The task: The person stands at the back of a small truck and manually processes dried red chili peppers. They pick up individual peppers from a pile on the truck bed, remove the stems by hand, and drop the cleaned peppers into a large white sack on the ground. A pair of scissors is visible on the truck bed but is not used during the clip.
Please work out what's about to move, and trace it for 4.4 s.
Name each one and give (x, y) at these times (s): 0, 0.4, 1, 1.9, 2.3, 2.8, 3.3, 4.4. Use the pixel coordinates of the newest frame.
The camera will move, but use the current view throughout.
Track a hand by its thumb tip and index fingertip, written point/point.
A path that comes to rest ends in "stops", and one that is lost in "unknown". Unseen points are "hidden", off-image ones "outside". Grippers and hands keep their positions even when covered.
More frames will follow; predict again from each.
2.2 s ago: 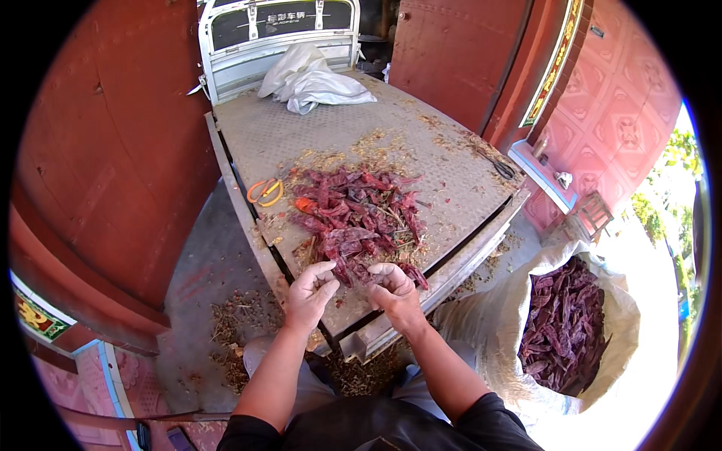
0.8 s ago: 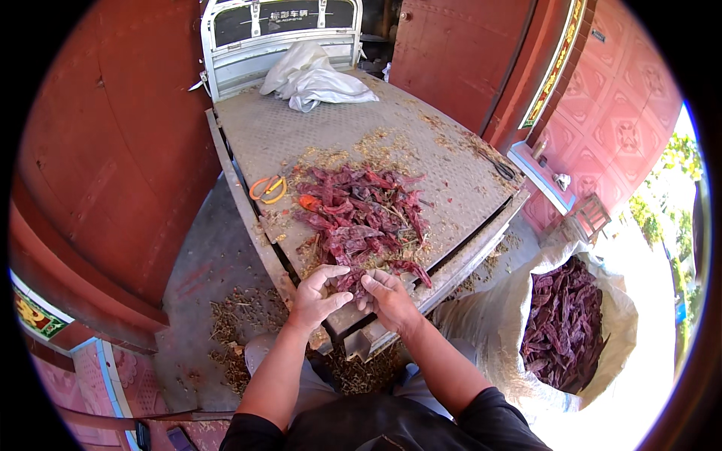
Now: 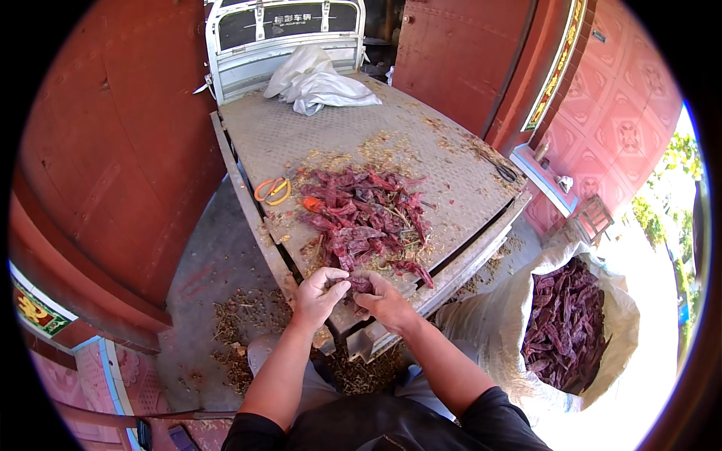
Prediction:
dried dark red chili pepper: (354, 283) (356, 286) (351, 291) (339, 287) stops
left hand: (345, 285)/(344, 276) (343, 283)/(342, 274) (346, 284)/(348, 280) (321, 272)/(330, 265) (316, 271)/(323, 262) (317, 271)/(322, 263) (328, 278)/(330, 267) (327, 284)/(323, 261)
right hand: (353, 295)/(349, 279) (362, 297)/(361, 286) (352, 301)/(361, 302) (351, 289)/(351, 303) (351, 288)/(349, 303) (354, 287)/(352, 302) (352, 289)/(348, 288) (350, 289)/(347, 289)

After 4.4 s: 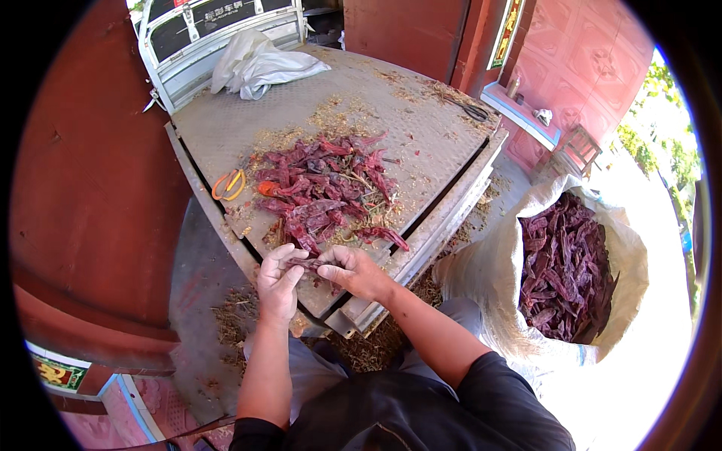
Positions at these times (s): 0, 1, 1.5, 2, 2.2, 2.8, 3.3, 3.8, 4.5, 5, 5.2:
left hand: (297, 269)/(289, 246) (312, 270)/(306, 260) (315, 269)/(309, 257) (311, 268)/(313, 270) (308, 268)/(312, 271) (303, 266)/(302, 262) (313, 273)/(312, 264) (318, 277)/(312, 265) (292, 271)/(284, 254) (289, 262)/(285, 249) (289, 259)/(285, 248)
right hand: (318, 270)/(318, 270) (325, 271)/(322, 267) (326, 274)/(327, 273) (323, 280)/(323, 282) (323, 276)/(324, 283) (323, 276)/(322, 276) (327, 270)/(323, 270) (333, 263)/(325, 263) (332, 271)/(326, 268) (320, 253)/(318, 255) (324, 248)/(320, 249)

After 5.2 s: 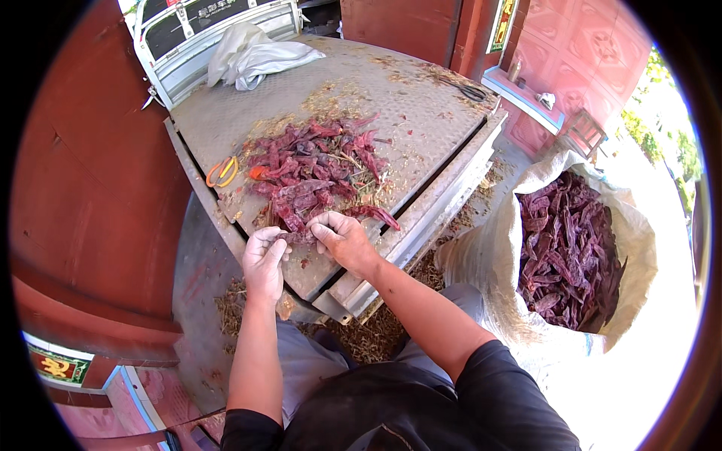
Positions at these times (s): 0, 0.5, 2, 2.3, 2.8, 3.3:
dried dark red chili pepper: (298, 237) (292, 235) (305, 246) (298, 242) (294, 246) (296, 252)
left hand: (278, 242)/(274, 231) (271, 235)/(273, 235) (293, 241)/(293, 238) (300, 247)/(293, 235) (289, 244)/(287, 239) (279, 239)/(286, 240)
right hand: (311, 228)/(308, 230) (310, 237)/(305, 232) (309, 243)/(308, 240) (310, 244)/(311, 250) (304, 256)/(306, 251) (308, 254)/(308, 257)

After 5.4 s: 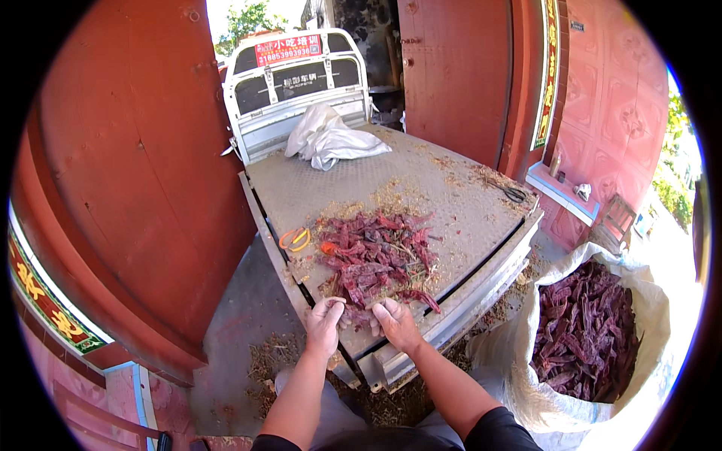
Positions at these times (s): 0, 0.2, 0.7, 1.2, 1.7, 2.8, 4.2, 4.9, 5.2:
left hand: (338, 305)/(342, 303) (337, 305)/(341, 301) (338, 306)/(339, 300) (335, 305)/(337, 304) (334, 305)/(336, 303) (331, 313)/(328, 305) (343, 319)/(342, 312) (353, 321)/(357, 311) (354, 321)/(357, 311)
right hand: (373, 308)/(368, 314) (376, 306)/(368, 310) (371, 310)/(366, 309) (370, 309)/(366, 311) (372, 309)/(367, 310) (372, 314)/(372, 309) (363, 318)/(362, 315) (370, 317)/(367, 317) (372, 318)/(367, 317)

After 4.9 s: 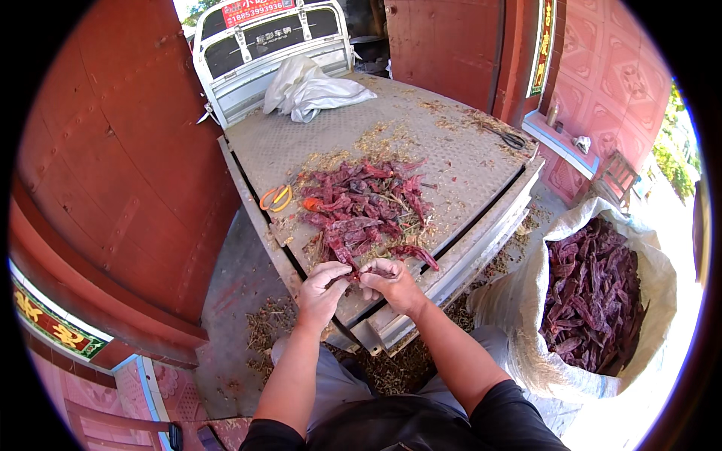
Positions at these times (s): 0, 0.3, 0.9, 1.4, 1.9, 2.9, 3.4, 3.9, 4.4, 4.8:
left hand: (344, 283)/(347, 272) (345, 283)/(347, 271) (344, 281)/(344, 270) (328, 272)/(331, 266) (330, 274)/(331, 265) (317, 269)/(322, 278) (317, 269)/(323, 279) (320, 270)/(322, 274) stops
right hand: (362, 278)/(358, 279) (363, 279)/(358, 279) (366, 273)/(364, 266) (368, 269)/(364, 265) (371, 268)/(367, 264) (368, 273)/(361, 268) (368, 274)/(361, 270) (368, 273)/(361, 267) (367, 273)/(360, 267) (363, 277)/(357, 272)

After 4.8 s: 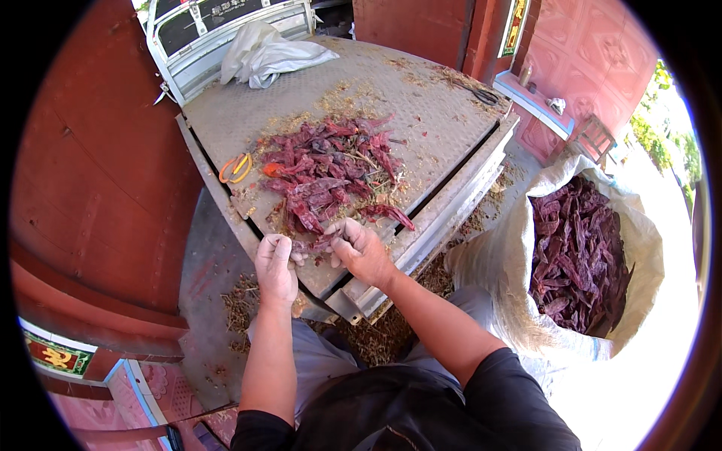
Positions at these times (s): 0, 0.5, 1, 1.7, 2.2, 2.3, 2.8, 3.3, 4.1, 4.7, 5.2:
dried dark red chili pepper: (315, 245) (315, 240) (314, 241) (316, 235) (319, 236) (330, 235) (472, 185) hidden hidden hidden hidden
dried red chili pepper: (308, 219) (308, 219) (308, 219) (308, 219) (308, 219) (308, 219) (308, 219) (308, 219) (308, 219) (326, 222) (320, 237)
left hand: (281, 238)/(284, 242) (284, 238)/(287, 243) (289, 238)/(291, 242) (288, 239)/(291, 236) (290, 245)/(289, 237) (294, 241)/(291, 234) (284, 238)/(285, 229) (290, 238)/(291, 230) (297, 236)/(299, 229) (298, 237)/(301, 229) (305, 236)/(298, 223)
right hand: (333, 242)/(326, 237) (333, 238)/(327, 232) (330, 240)/(328, 234) (330, 236)/(326, 231) (337, 238)/(325, 227) (343, 234)/(328, 227) (496, 197)/(498, 181) (434, 309)/(438, 287) (356, 266)/(358, 253) (336, 236)/(342, 226) (341, 256)/(346, 243)

